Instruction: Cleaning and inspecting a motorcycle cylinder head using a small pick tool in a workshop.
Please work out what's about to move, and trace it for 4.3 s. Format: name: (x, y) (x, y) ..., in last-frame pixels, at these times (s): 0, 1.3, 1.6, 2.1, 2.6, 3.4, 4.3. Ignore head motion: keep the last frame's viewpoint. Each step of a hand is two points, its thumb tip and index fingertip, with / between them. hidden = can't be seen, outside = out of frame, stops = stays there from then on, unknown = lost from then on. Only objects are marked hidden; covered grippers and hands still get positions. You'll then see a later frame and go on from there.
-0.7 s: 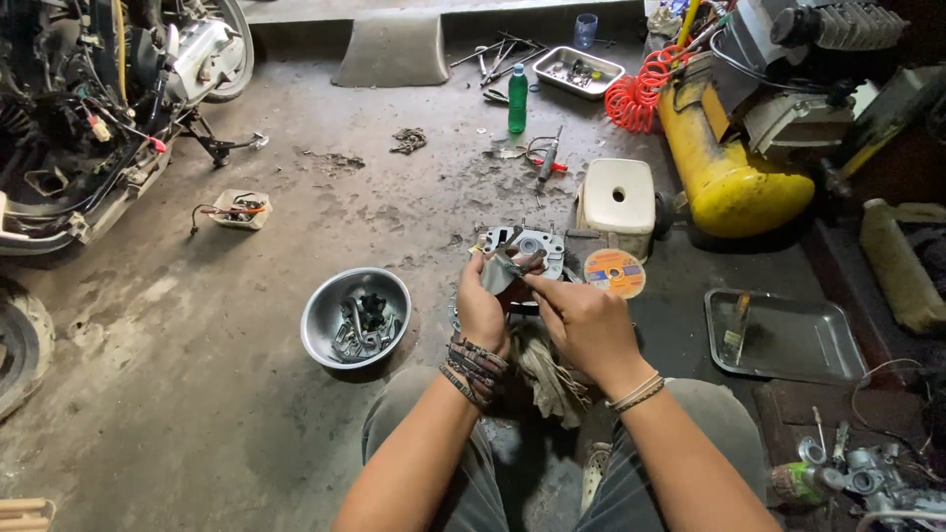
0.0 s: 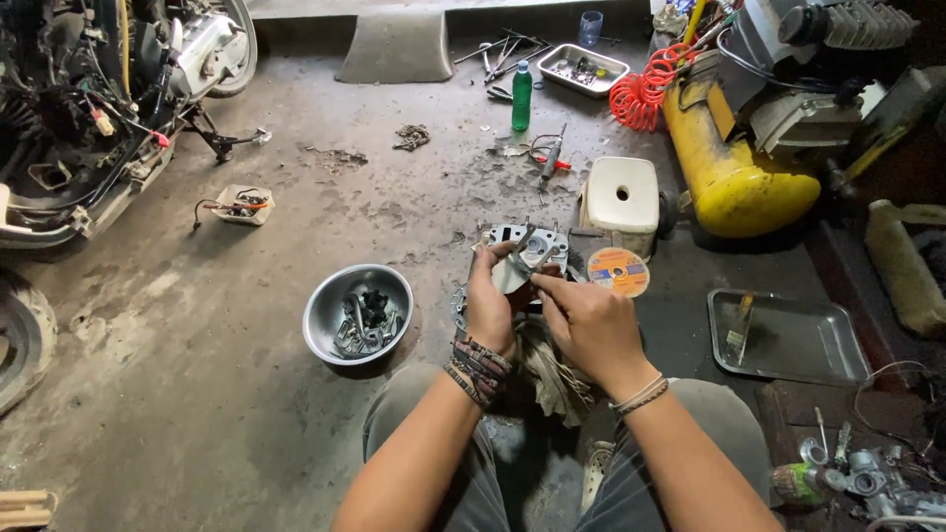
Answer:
right hand: (542, 296)/(534, 283) (537, 294)/(529, 281) (538, 292)/(528, 280) (537, 291)/(527, 278) (537, 288)/(528, 275) (534, 288)/(523, 274) (534, 285)/(518, 269)

